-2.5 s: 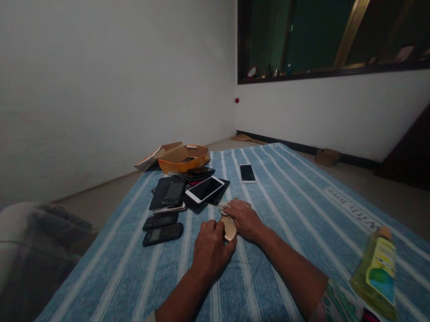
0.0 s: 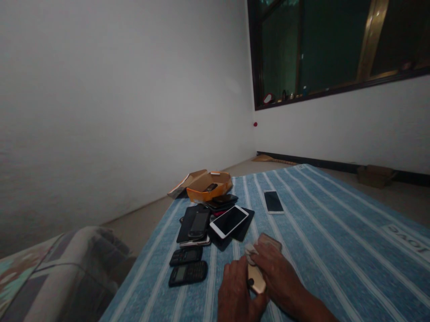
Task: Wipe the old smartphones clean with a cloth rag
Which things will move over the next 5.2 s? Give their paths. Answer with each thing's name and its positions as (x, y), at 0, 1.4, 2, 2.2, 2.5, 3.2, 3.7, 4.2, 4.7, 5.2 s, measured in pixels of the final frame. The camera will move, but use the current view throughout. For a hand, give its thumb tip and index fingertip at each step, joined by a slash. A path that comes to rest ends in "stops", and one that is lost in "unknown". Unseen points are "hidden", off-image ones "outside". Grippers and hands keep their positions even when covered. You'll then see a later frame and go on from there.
white cloth rag: (251, 252) (253, 252) (259, 248) (249, 257) (245, 252) (250, 256) (262, 246) (261, 267) (262, 258) (258, 260)
left hand: (256, 288)/(249, 260) (256, 288)/(248, 259) (254, 293)/(248, 260) (253, 288)/(248, 260) (252, 288)/(248, 258) (255, 292)/(251, 260) (259, 293)/(253, 265) (260, 291)/(254, 266) (261, 294)/(256, 272) (258, 287)/(255, 268)
right hand: (259, 267)/(246, 257) (263, 271)/(247, 259) (268, 264)/(254, 252) (257, 280)/(241, 264) (253, 270)/(241, 264) (259, 276)/(245, 262) (272, 269)/(258, 256) (276, 284)/(256, 271) (281, 283)/(258, 266) (277, 283)/(254, 268)

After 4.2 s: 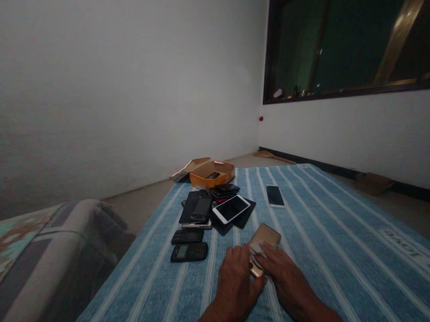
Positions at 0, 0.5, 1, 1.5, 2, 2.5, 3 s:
white cloth rag: (257, 254) (259, 246) (256, 247) (268, 230) (257, 226) (255, 223) (256, 222)
right hand: (271, 270)/(252, 257) (275, 269)/(255, 252) (272, 269)/(251, 254) (279, 248)/(263, 232) (267, 241)/(254, 228) (262, 236)/(252, 230) (263, 235)/(251, 225)

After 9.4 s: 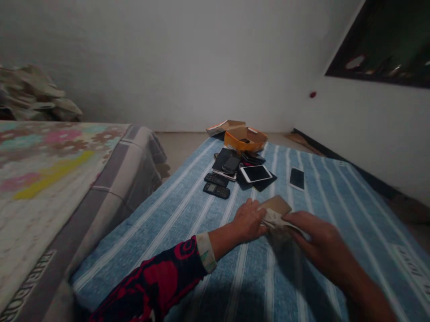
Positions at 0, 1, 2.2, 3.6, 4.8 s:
white cloth rag: (279, 224) (271, 197) (261, 200) (261, 193) (271, 192)
left hand: (267, 229)/(264, 216) (258, 220)/(259, 204) (258, 217)/(260, 202) (257, 219)/(258, 200) (257, 221)/(259, 205)

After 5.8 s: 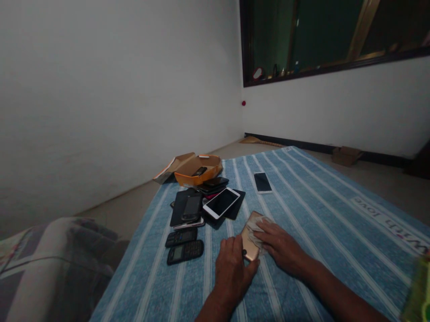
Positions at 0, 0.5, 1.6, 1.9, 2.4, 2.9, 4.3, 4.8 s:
gold smartphone: (253, 235) (246, 236) (244, 222) (242, 226) (242, 227) (242, 225) (251, 239) (254, 231)
white cloth rag: (257, 229) (252, 229) (256, 203) (242, 215) (242, 215) (243, 213) (247, 227) (246, 245)
left hand: (251, 258)/(246, 243) (247, 247)/(242, 249) (234, 239)/(239, 243) (235, 238)/(240, 244) (234, 238)/(239, 244) (236, 239)/(240, 239) (253, 256)/(252, 245) (239, 248)/(240, 236)
right hand: (265, 244)/(252, 235) (257, 235)/(246, 234) (259, 204)/(250, 200) (247, 217)/(242, 223) (247, 220)/(238, 225) (251, 216)/(241, 219) (252, 229)/(249, 233) (249, 240)/(238, 240)

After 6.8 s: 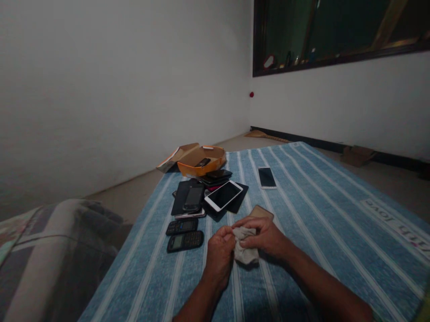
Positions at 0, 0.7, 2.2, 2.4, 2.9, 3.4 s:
white cloth rag: (245, 245) (254, 221) (250, 220) (250, 222) (260, 212) (258, 212)
left hand: (241, 235)/(236, 236) (243, 238)/(242, 239) (253, 252)/(248, 236) stops
right hand: (239, 246)/(237, 238) (257, 221)/(253, 224) (252, 223)/(249, 227) (249, 227)/(247, 231) (262, 214)/(258, 216) (263, 214)/(258, 217)

